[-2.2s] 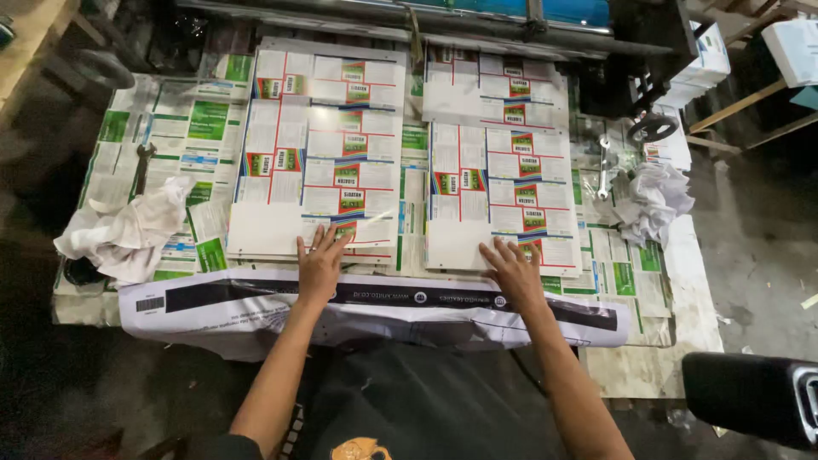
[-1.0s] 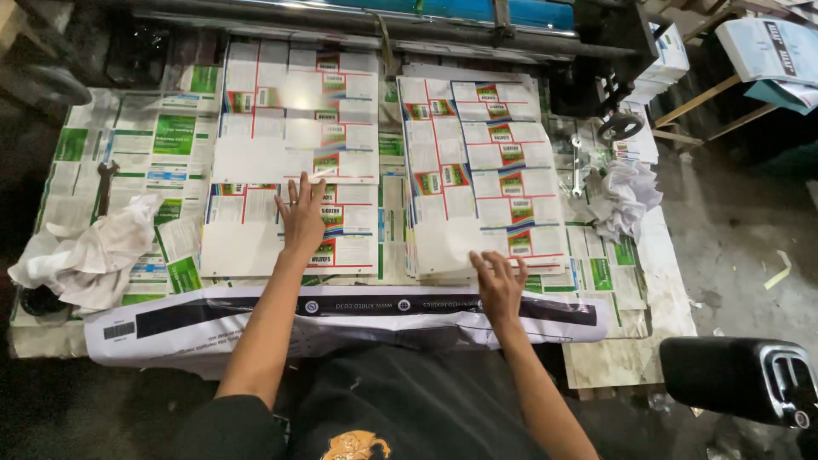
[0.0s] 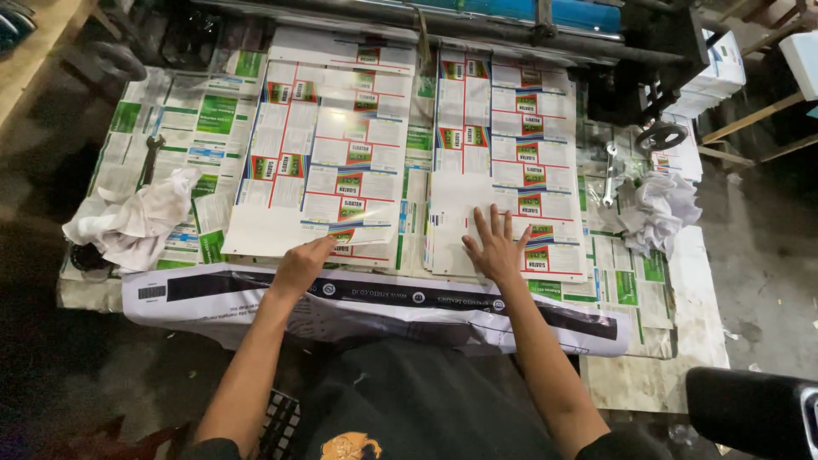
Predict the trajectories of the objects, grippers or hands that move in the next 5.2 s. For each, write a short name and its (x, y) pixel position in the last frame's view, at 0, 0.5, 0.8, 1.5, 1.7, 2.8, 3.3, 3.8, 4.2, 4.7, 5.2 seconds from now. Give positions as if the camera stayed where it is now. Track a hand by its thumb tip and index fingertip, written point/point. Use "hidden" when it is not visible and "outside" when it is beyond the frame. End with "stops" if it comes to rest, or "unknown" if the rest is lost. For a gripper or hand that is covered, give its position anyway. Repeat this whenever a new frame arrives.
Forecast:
printed packaging sheet: (325, 156) (315, 135) (332, 133) (333, 111) (328, 101) (344, 47) hidden hidden hidden hidden hidden
printed packaging sheet: hidden hidden hidden (305, 227) (305, 227) (323, 160) (315, 144) (321, 125) (326, 109) (333, 70) (333, 70)
printed packaging sheet: (505, 147) (511, 79) (511, 79) (511, 79) hidden hidden hidden hidden hidden hidden hidden
printed packaging sheet: hidden (506, 214) (512, 199) (513, 158) (523, 160) (504, 149) (510, 114) (504, 71) (504, 71) hidden hidden
printed packaging sheet: hidden hidden hidden hidden hidden hidden (504, 232) (505, 192) (510, 159) (507, 172) (502, 168)
left hand: (325, 250)/(333, 242) (322, 230)/(327, 227) (333, 244)/(346, 226) (341, 208)/(352, 194) (342, 192)/(352, 175) (338, 258)/(338, 232) (314, 233)/(319, 215) (339, 233)/(346, 214) (348, 206)/(353, 190) (351, 211)/(347, 183) (334, 268)/(332, 234)
right hand: (464, 239)/(477, 208) (471, 256)/(488, 214) (490, 280)/(494, 246) (533, 249)/(529, 233) (541, 237)/(540, 217) (471, 242)/(484, 211) (473, 229)/(487, 192) (495, 269)/(492, 247) (527, 234)/(519, 219) (484, 288)/(485, 266) (471, 278)/(481, 246)

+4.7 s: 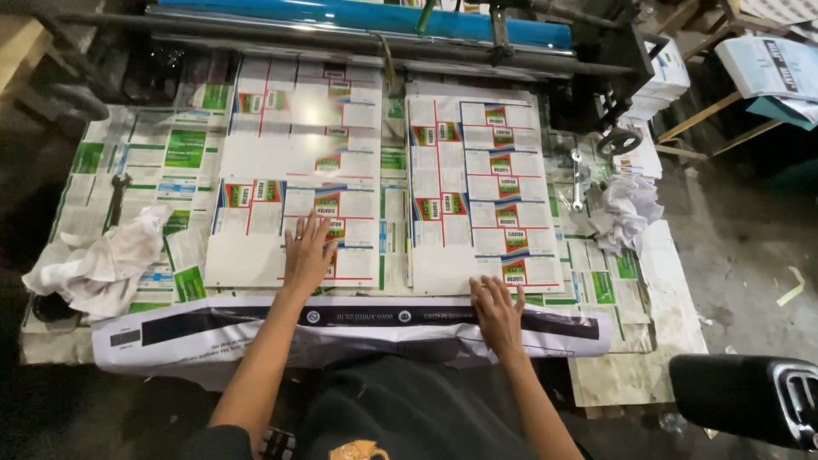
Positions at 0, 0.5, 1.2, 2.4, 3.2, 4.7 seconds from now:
printed packaging sheet: (294, 227) (294, 227) (314, 205) (299, 167) (298, 128) hidden
printed packaging sheet: hidden hidden hidden (277, 277) (277, 277) (296, 197)
printed packaging sheet: (481, 192) (475, 188) (470, 144) (462, 104) hidden hidden
printed packaging sheet: hidden hidden (481, 253) (478, 183) (469, 201) (461, 119)
left hand: (335, 248)/(328, 221) (325, 308)/(319, 274) (302, 277)/(301, 251) (323, 254)/(325, 231) (329, 314)/(317, 276) (317, 302)/(317, 282)
right hand: (476, 306)/(474, 284) (462, 297)/(467, 264) (459, 244)/(465, 211) (505, 257)/(497, 238) (457, 316)/(463, 283) (463, 307)/(464, 267)

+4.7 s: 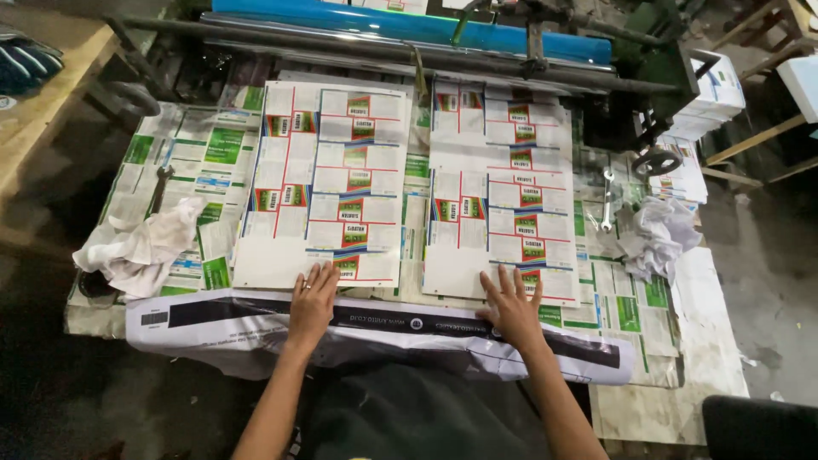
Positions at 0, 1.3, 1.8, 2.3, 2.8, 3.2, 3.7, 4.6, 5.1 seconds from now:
printed packaging sheet: (327, 183) (331, 156) (329, 139) (336, 106) (336, 106) hidden hidden hidden hidden
printed packaging sheet: hidden (283, 263) (283, 263) (283, 263) (318, 198) (323, 190) (310, 177) (297, 201) (314, 182)
printed packaging sheet: (500, 233) (506, 181) (486, 212) (484, 200) (494, 196) (501, 166) (492, 129) (492, 129) hidden
printed packaging sheet: hidden hidden hidden hidden hidden (499, 274) (499, 274) (487, 219) (497, 214)
left hand: (334, 287)/(337, 268) (343, 245)/(346, 229) (353, 233)/(349, 208) (348, 290)/(338, 253) (333, 283)/(336, 256) (328, 281)/(333, 256) (314, 240)/(314, 235) (327, 275)/(332, 256) (335, 262)/(340, 244)
right hand: (477, 314)/(483, 274) (542, 234)/(535, 223) (475, 327)/(482, 300) (460, 306)/(472, 274) (457, 279)/(472, 248) (458, 255)/(473, 225) (477, 319)/(479, 275) (515, 286)/(514, 276) (500, 305)/(494, 287)

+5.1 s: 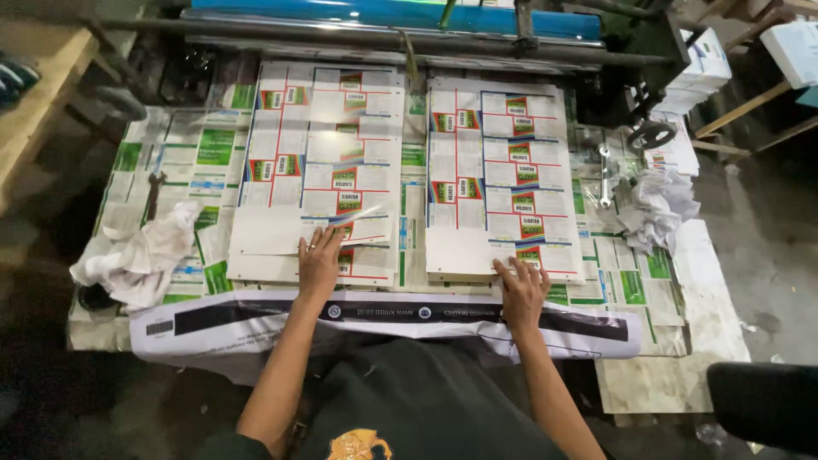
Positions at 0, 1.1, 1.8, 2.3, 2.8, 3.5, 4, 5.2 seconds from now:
printed packaging sheet: (320, 156) (347, 98) (347, 98) hidden hidden hidden hidden hidden
printed packaging sheet: (294, 270) (294, 270) (314, 175) (324, 177) (323, 165) (331, 117) (330, 92) hidden
printed packaging sheet: hidden hidden hidden hidden hidden (312, 211) (312, 211) (297, 167)
printed packaging sheet: (501, 176) (502, 161) (498, 109) (498, 109) hidden hidden hidden hidden
printed packaging sheet: hidden hidden (502, 223) (505, 194) (501, 185) (500, 171) (497, 166) (478, 92)
left hand: (338, 248)/(341, 230) (357, 283)/(348, 242) (331, 259)/(332, 240) (347, 276)/(349, 256) (348, 258)/(349, 237) (359, 203)/(357, 173) (355, 288)/(347, 253) (329, 234)/(328, 224)
right hand: (504, 278)/(496, 261) (488, 242)/(498, 211) (498, 287)/(494, 252) (505, 273)/(509, 272) (509, 286)/(497, 260) (496, 291)/(494, 266) (485, 269)/(493, 238) (501, 270)/(497, 248)

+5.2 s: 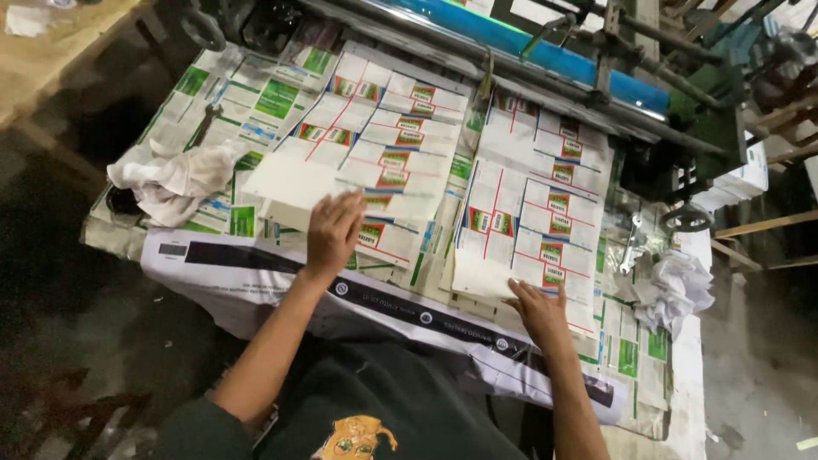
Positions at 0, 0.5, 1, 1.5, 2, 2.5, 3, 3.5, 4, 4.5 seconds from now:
printed packaging sheet: (368, 143) (368, 147) (383, 131) (388, 104) (391, 85) hidden hidden hidden hidden hidden
printed packaging sheet: hidden hidden (349, 215) (349, 215) (349, 215) (352, 211) (400, 180) (414, 174) (396, 166) (389, 169)
printed packaging sheet: (530, 243) (531, 219) (539, 226) (542, 199) (529, 223) (538, 196) (568, 146) (568, 146) hidden hidden
printed packaging sheet: hidden hidden hidden hidden hidden (524, 269) (524, 269) (553, 217) (550, 222) (554, 236)
left hand: (361, 217)/(363, 207) (361, 242)/(367, 229) (368, 221)/(374, 212) (387, 192)/(390, 168) (359, 264)/(367, 241) (362, 255)/(370, 238) (356, 253)/(358, 242) (358, 253)/(363, 243) (356, 255)/(363, 244) (357, 254)/(367, 232)
right hand: (509, 303)/(511, 280) (501, 311)/(508, 288) (499, 319)/(505, 298) (493, 298)/(510, 271) (489, 274)/(510, 247) (487, 270)/(510, 241) (494, 317)/(496, 281) (521, 288)/(523, 289) (505, 303)/(514, 305) (530, 302)/(531, 286)

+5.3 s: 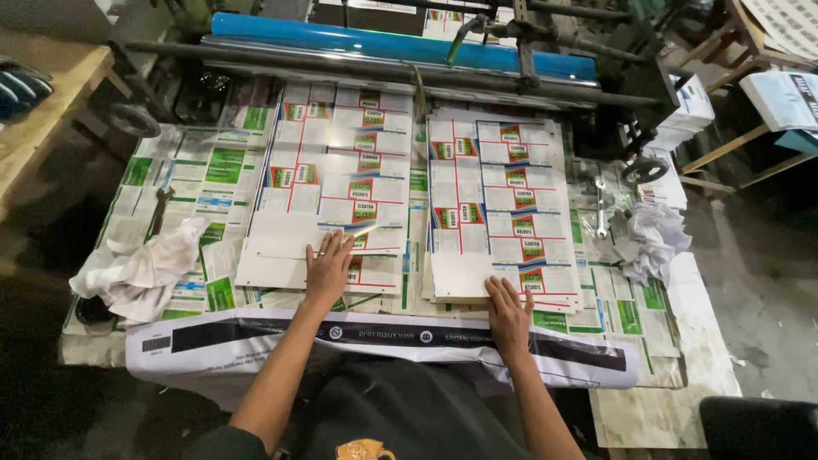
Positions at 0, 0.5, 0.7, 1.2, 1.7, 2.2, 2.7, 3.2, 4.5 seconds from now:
printed packaging sheet: (332, 169) (335, 130) (336, 123) (336, 115) hidden hidden hidden hidden hidden
printed packaging sheet: (304, 275) (304, 275) (304, 275) (304, 275) (276, 248) (272, 265) (263, 268) (342, 187) (343, 139)
printed packaging sheet: (501, 207) (494, 184) (491, 189) (484, 197) (487, 194) (478, 139) hidden hidden hidden
printed packaging sheet: hidden hidden hidden hidden hidden (507, 214) (499, 213) (498, 205) (493, 203)
left hand: (349, 256)/(350, 237) (356, 206)/(353, 183) (360, 213)/(353, 185) (342, 291)/(343, 266) (344, 278)/(343, 263) (346, 275)/(338, 271) (344, 262)/(348, 261) (342, 282)/(344, 259) (360, 239)/(351, 212)
right hand: (490, 299)/(488, 282) (490, 281)/(487, 261) (478, 301)/(487, 271) (469, 280)/(479, 249) (473, 261)/(485, 229) (513, 280)/(507, 271) (498, 303)/(493, 293) (490, 301)/(491, 282) (479, 307)/(485, 281)

